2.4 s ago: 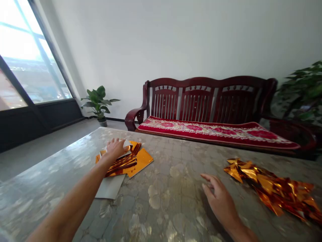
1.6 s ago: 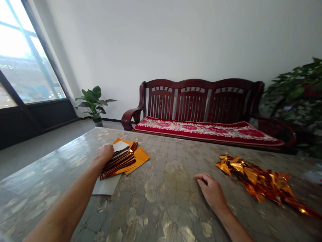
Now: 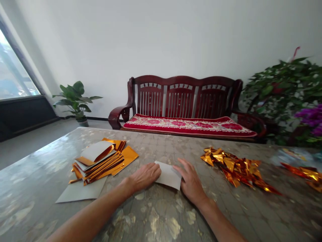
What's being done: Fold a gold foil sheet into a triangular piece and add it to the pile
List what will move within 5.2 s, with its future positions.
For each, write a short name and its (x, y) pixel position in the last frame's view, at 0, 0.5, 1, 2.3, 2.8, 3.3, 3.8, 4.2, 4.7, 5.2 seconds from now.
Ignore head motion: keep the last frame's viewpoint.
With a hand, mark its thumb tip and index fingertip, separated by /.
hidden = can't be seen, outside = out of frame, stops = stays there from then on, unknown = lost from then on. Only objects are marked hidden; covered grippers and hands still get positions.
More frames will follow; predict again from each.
gold foil sheet with white back: (168, 175) (167, 167) (170, 165) stops
left hand: (156, 174)/(157, 176) (172, 181)/(176, 177) (165, 175)/(167, 175) (161, 170)/(158, 175) (162, 171)/(158, 175) (162, 169)/(158, 174) (162, 170)/(158, 174) (161, 171)/(158, 172) (167, 179)/(170, 177) (165, 181)/(167, 179)
right hand: (182, 176)/(173, 167) (180, 173)/(176, 175) (180, 174)/(176, 174) (179, 170)/(181, 175) (180, 172)/(182, 176) (181, 172)/(182, 176) (179, 171)/(182, 176) (180, 171)/(182, 176) (180, 171)/(182, 171) (176, 180)/(172, 177)

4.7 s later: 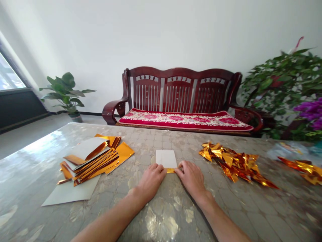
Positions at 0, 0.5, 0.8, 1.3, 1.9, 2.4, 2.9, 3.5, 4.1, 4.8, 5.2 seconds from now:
gold foil sheet with white back: (167, 161) (166, 162) (167, 161) (162, 166) (157, 170) (160, 163) (164, 163) (168, 162) stops
left hand: (164, 177)/(167, 174) (162, 178)/(164, 176) (157, 178)/(159, 176) (167, 187)/(170, 185) (169, 185)/(177, 186) (166, 176)/(175, 174) (161, 169)/(166, 167) (163, 170)/(163, 173) (159, 167)/(158, 172) (159, 166)/(156, 171) (159, 167)/(155, 170)
right hand: (178, 167)/(180, 167) (174, 177)/(169, 174) (183, 176)/(177, 173) (179, 169)/(179, 165) (172, 172)/(172, 173) (178, 167)/(176, 168) (176, 171)/(174, 174) (177, 170)/(177, 175) (176, 168)/(176, 173) stops

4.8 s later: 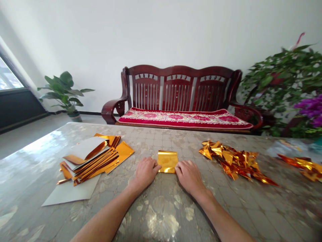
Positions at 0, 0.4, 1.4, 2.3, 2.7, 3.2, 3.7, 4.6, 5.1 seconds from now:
left hand: (158, 165)/(156, 170) (159, 165)/(155, 169) (165, 177)/(168, 174) (158, 177)/(160, 175) (160, 183)/(165, 182) (168, 174)/(174, 163) (168, 172)/(170, 163) (160, 168)/(164, 157) (165, 173)/(164, 174)
right hand: (177, 166)/(177, 171) (178, 167)/(178, 171) (178, 167)/(179, 168) (179, 175)/(179, 166) (180, 169)/(179, 164) (179, 168)/(175, 159) (176, 175)/(173, 166) (181, 167)/(176, 168) (175, 171)/(174, 174)

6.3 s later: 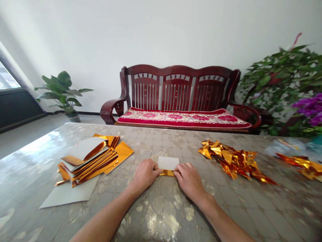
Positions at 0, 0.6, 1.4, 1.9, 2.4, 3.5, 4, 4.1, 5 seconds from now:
left hand: (160, 170)/(156, 174) (159, 168)/(156, 171) (160, 170)/(156, 172) (163, 172)/(169, 169) (165, 184)/(169, 178) (163, 175)/(165, 171) (162, 173)/(163, 171) (161, 173)/(163, 170) (162, 177)/(164, 178)
right hand: (176, 171)/(176, 174) (177, 171)/(176, 172) (177, 172)/(173, 168) (178, 172)/(175, 168) (176, 180)/(171, 176) (178, 174)/(179, 177) (179, 172)/(176, 171) (179, 174)/(175, 170) (172, 181)/(172, 182)

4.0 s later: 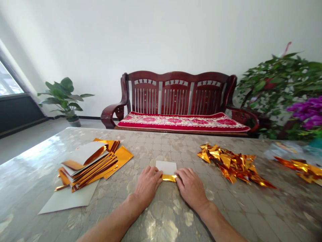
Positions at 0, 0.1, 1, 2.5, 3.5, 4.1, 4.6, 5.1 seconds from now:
gold foil sheet with white back: (167, 170) (166, 170) (167, 171) (168, 183) (166, 172) (166, 172) (165, 164) (165, 163)
left hand: (162, 177)/(162, 175) (161, 177)/(163, 174) (162, 181)/(163, 183) (169, 194)/(168, 182) (161, 176)/(165, 176) (160, 181)/(166, 176) (162, 171)/(165, 169) (159, 163)/(160, 168)
right hand: (178, 177)/(175, 175) (178, 178)/(174, 174) (171, 185)/(171, 186) (182, 195)/(175, 187) (180, 179)/(171, 173) (179, 181)/(170, 173) (174, 170)/(170, 168) (174, 164)/(174, 168)

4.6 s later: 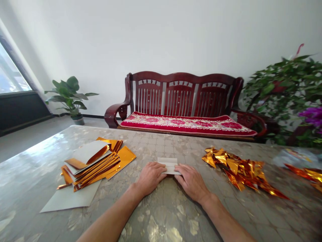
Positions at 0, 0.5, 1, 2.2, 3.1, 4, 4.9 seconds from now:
left hand: (166, 174)/(168, 171) (163, 165)/(163, 171) (163, 170)/(163, 176) (159, 168)/(159, 170) (159, 166)/(157, 169) (158, 165)/(157, 167) (167, 173)/(169, 173)
right hand: (177, 174)/(174, 171) (178, 167)/(177, 171) (178, 171)/(174, 173) (177, 168)/(176, 171) (178, 166)/(178, 169) stops

